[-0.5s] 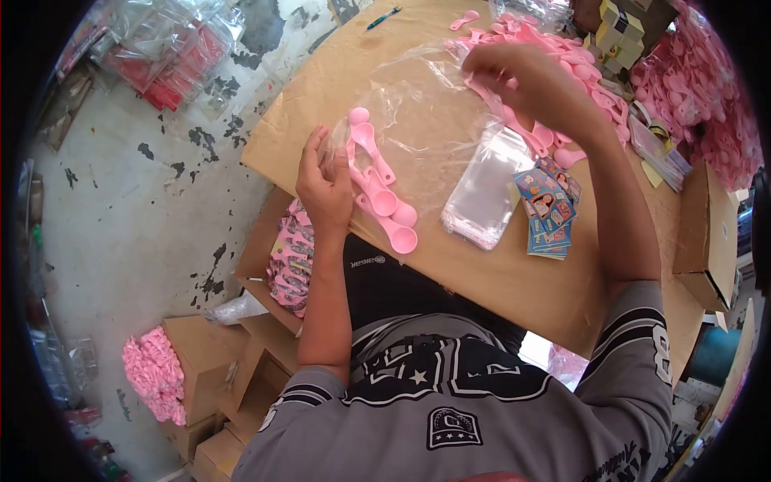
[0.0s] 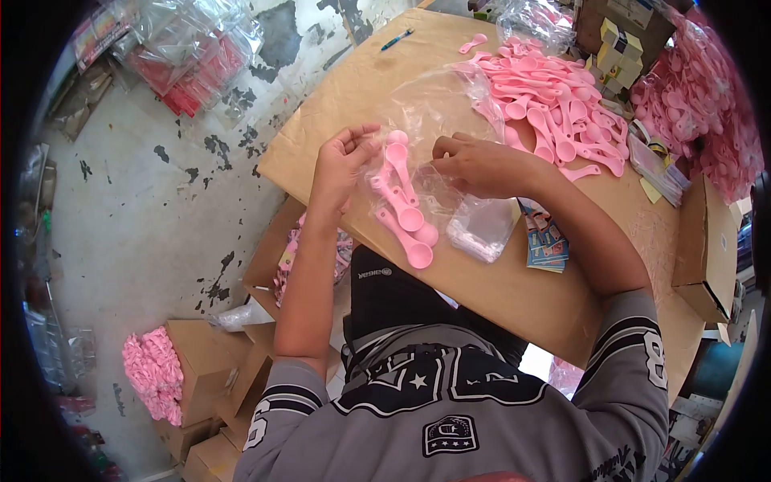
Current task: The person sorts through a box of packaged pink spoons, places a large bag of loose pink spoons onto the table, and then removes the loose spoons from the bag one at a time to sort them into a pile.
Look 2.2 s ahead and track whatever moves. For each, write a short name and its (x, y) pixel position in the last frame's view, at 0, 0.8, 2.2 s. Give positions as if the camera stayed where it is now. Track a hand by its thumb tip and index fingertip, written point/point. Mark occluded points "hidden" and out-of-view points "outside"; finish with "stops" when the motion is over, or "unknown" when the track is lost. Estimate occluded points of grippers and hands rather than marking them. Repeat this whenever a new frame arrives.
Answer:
large clear plastic bag: (429, 120) (405, 126) (405, 126)
pink plastic spoons: (399, 163) (450, 160) (459, 114)
left hand: (375, 142)/(371, 125) (412, 202)/(406, 173) unknown
right hand: (456, 185)/(427, 169) (463, 161)/(451, 147) (486, 102)/(474, 94)

